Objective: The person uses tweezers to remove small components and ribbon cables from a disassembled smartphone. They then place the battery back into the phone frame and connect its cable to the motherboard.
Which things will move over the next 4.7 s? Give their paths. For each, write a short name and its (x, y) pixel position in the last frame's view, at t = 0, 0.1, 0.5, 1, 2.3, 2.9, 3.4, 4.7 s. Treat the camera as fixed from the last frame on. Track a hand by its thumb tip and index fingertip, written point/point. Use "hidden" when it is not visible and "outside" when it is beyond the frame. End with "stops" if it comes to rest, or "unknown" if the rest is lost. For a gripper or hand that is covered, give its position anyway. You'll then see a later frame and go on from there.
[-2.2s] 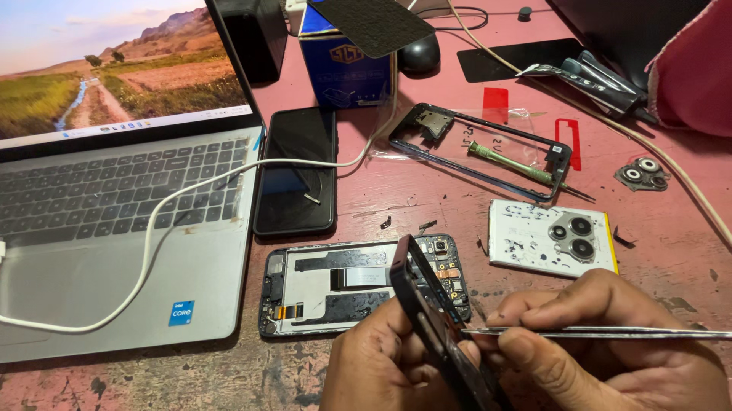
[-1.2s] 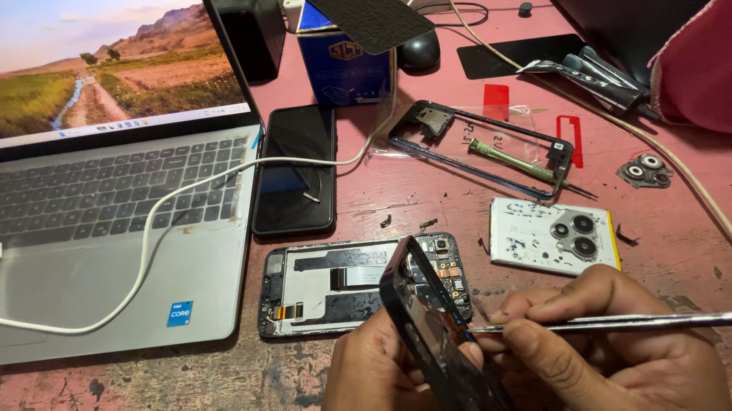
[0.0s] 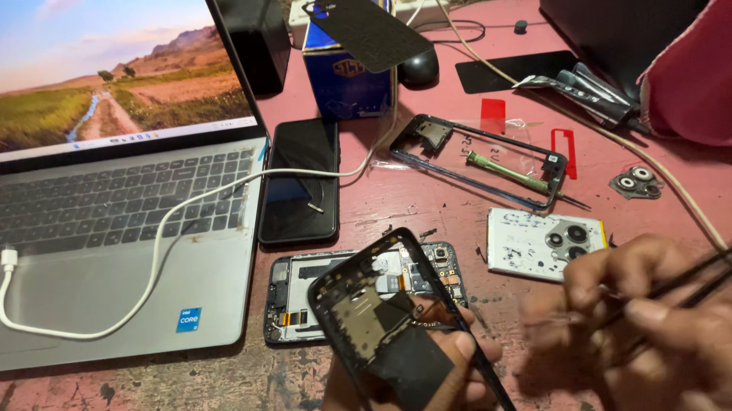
black phone mid-frame with yellow sticker: (406, 337) (401, 332) (403, 339) (502, 300) (496, 371) (486, 360) (475, 336) (569, 188)
metal tweezers: (669, 295) (610, 286) (581, 302) hidden (562, 224) (558, 217) stops
left hand: (459, 340)/(443, 317) (451, 336)/(439, 316) (436, 313)/(437, 284) (297, 282)/(352, 247) (400, 404)/(400, 360) (404, 381)/(372, 314) (394, 366)/(382, 317) (400, 339)/(356, 228)
right hand: (613, 301)/(607, 300) (562, 331)/(565, 314) (513, 360)/(530, 337) (561, 363)/(564, 329) (602, 245)/(596, 204) outside (538, 387)/(533, 350) (664, 225)/(620, 204)

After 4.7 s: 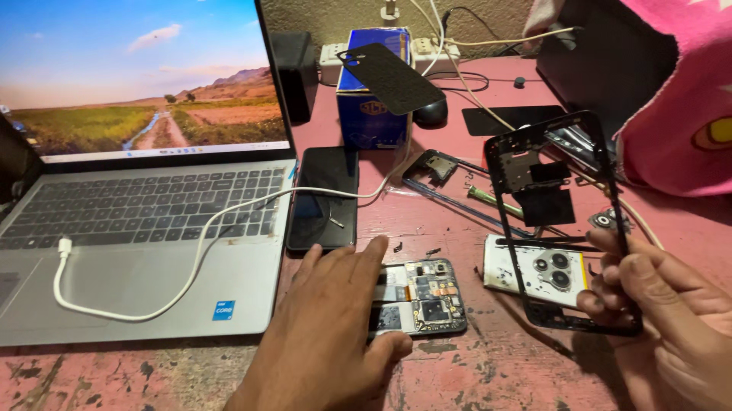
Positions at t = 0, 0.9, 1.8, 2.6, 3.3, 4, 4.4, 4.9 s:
black phone mid-frame with yellow sticker: (560, 223) (546, 230) (452, 319) (350, 312) stops
opened smartphone with exposed motherboard: (383, 299) (396, 307) (249, 279) (359, 315) (429, 322) (421, 308) (425, 312) (429, 313)
white phone battery with yellow edge: (535, 272) (535, 272) (535, 272) (543, 263) (531, 243) (473, 316) (464, 322) (449, 323)
left hand: (409, 342)/(376, 241) (399, 306)/(395, 264) (239, 245)/(223, 227) (335, 280)/(338, 261) (427, 333)/(390, 263) (415, 338)/(403, 273) (422, 333)/(414, 286) (412, 328)/(406, 279)
right hand: (638, 259)/(603, 239) (605, 272)/(578, 253) (466, 381)/(449, 348) (551, 284)/(545, 231) (564, 234)/(535, 227) (466, 360)/(493, 274) (457, 365)/(479, 268) (448, 389)/(461, 309)

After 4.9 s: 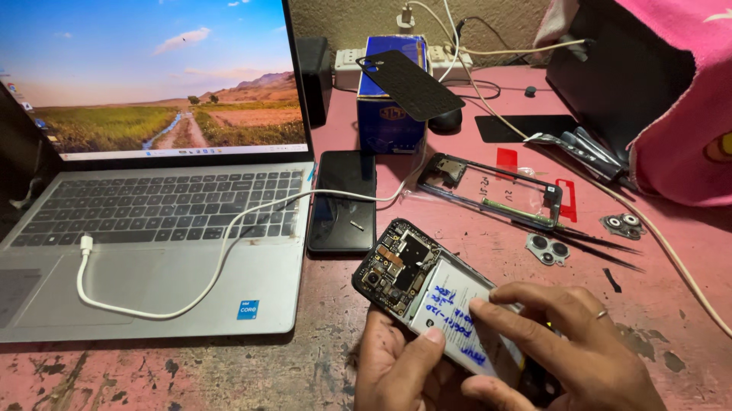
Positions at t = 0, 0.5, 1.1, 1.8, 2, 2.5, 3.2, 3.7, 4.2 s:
opened smartphone with exposed motherboard: (446, 314) (450, 317) (452, 306) (437, 305) (434, 305) (462, 323) (496, 349) (494, 350) (486, 347)
white phone battery with yellow edge: (469, 323) (467, 329) (469, 320) (455, 319) (449, 317) (477, 346) (507, 375) (505, 376) (491, 369)
left hand: (432, 328)/(424, 280) (423, 316)/(413, 268) (434, 309)/(433, 282) (424, 304)/(426, 285) (418, 300)/(420, 282) (458, 328)/(457, 298) (500, 374)/(495, 315) (499, 373)/(493, 315) (501, 371)/(489, 316)
right hand: (468, 389)/(481, 310) (530, 335)/(515, 310) (529, 343)/(517, 313) (478, 395)/(486, 374) (500, 354)/(512, 351) (528, 381)/(507, 353) (532, 341)/(523, 303) (523, 340)/(516, 310) (523, 361)/(511, 316)

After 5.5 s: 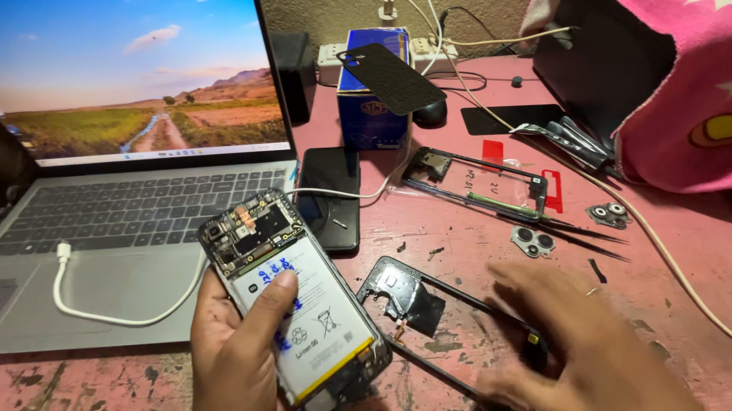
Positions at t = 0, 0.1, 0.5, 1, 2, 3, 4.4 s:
black phone mid-frame with yellow sticker: (452, 331) (453, 332) (522, 271) (446, 320) (457, 358) (446, 363) (446, 358)
opened smartphone with exposed motherboard: (294, 303) (301, 306) (387, 336) (431, 331) (441, 358) (443, 371) (444, 366)
white phone battery with yellow edge: (304, 319) (311, 319) (404, 341) (461, 340) (471, 363) stops
left hand: (291, 286)/(281, 263) (294, 297)/(269, 269) (383, 341)/(344, 294) (418, 346)/(395, 292) (332, 394)/(334, 352) outside/(373, 341) (398, 392)/(390, 343)
right hand: (492, 357)/(495, 263) (476, 384)/(485, 264) (548, 337)/(578, 238) (479, 384)/(510, 276) (523, 364)/(523, 292) (521, 383)/(500, 313) (502, 385)/(495, 321)

